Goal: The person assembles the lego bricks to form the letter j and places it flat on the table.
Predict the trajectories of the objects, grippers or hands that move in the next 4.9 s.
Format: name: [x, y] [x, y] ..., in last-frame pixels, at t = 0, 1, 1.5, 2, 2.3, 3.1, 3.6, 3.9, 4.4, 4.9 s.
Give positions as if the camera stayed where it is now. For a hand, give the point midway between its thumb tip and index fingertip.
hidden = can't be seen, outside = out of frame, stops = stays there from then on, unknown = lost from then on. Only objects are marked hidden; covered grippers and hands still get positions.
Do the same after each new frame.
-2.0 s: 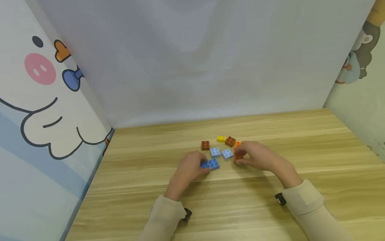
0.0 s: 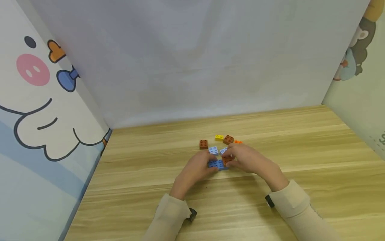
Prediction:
light blue square lego brick: [213, 150] [214, 150] [213, 150] [209, 150] [206, 153] [206, 161] [208, 162] [208, 162] [210, 162] [212, 162]
left hand: [213, 162] [213, 147] [214, 148] [210, 149] [207, 152] [208, 160] [209, 161] [210, 161] [217, 161] [219, 160]
right hand: [220, 160] [220, 161] [220, 161] [220, 160] [219, 160] [219, 159] [219, 158] [219, 159] [221, 153] [222, 147]

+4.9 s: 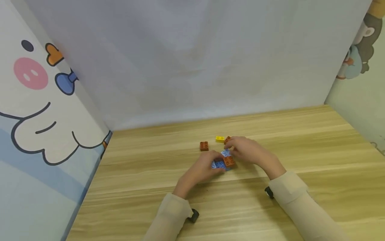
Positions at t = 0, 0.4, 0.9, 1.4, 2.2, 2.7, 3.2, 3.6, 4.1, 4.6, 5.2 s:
right hand: [223, 149] [223, 150] [224, 151] [227, 150] [225, 157] [225, 158] [225, 158] [224, 159] [224, 159] [232, 151] [234, 144]

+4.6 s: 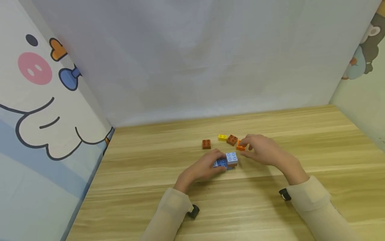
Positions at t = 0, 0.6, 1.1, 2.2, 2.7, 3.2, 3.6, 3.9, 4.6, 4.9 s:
orange square lego brick: [241, 145] [241, 145] [241, 145] [235, 144] [232, 151] [231, 154] stops
right hand: [235, 150] [236, 143] [236, 144] [230, 144] [228, 149] stops

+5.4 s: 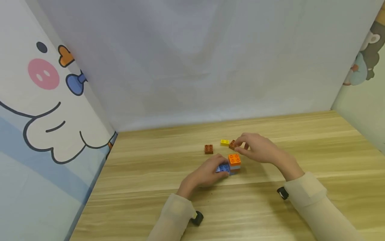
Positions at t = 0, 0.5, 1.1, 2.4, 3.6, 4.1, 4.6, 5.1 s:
brown square lego brick: [233, 145] [234, 145] [234, 145] [235, 145] [235, 156] stops
right hand: [230, 148] [230, 144] [230, 144] [232, 145] [233, 153] [231, 155] stops

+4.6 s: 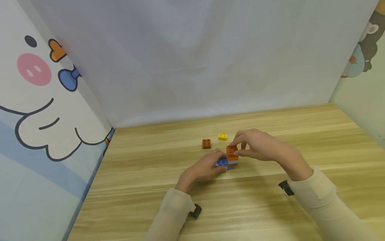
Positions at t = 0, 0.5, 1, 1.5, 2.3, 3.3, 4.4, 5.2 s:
brown square lego brick: [206, 143] [206, 143] [206, 143] [206, 143] [206, 143] [206, 143] [208, 142] [218, 142]
right hand: [228, 150] [229, 150] [228, 151] [228, 150] [222, 141] [207, 139] [206, 141] [215, 140]

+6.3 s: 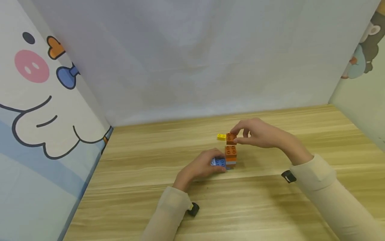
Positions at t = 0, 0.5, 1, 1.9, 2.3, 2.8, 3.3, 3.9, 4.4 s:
orange square lego brick: [231, 159] [231, 159] [230, 159] [231, 160] [231, 159] [231, 159] [231, 159] [230, 156] [229, 149]
brown square lego brick: [231, 151] [231, 153] [230, 155] [230, 156] [230, 155] [230, 155] [230, 154] [230, 151] [228, 144]
brown square lego brick: [231, 139] [231, 144] [231, 147] [230, 148] [231, 148] [231, 147] [230, 147] [230, 145] [228, 137]
left hand: [222, 161] [222, 161] [222, 161] [222, 162] [222, 162] [217, 161] [211, 164] [211, 163] [210, 159]
right hand: [228, 138] [228, 142] [228, 146] [227, 147] [227, 147] [227, 147] [230, 151] [229, 146] [226, 137]

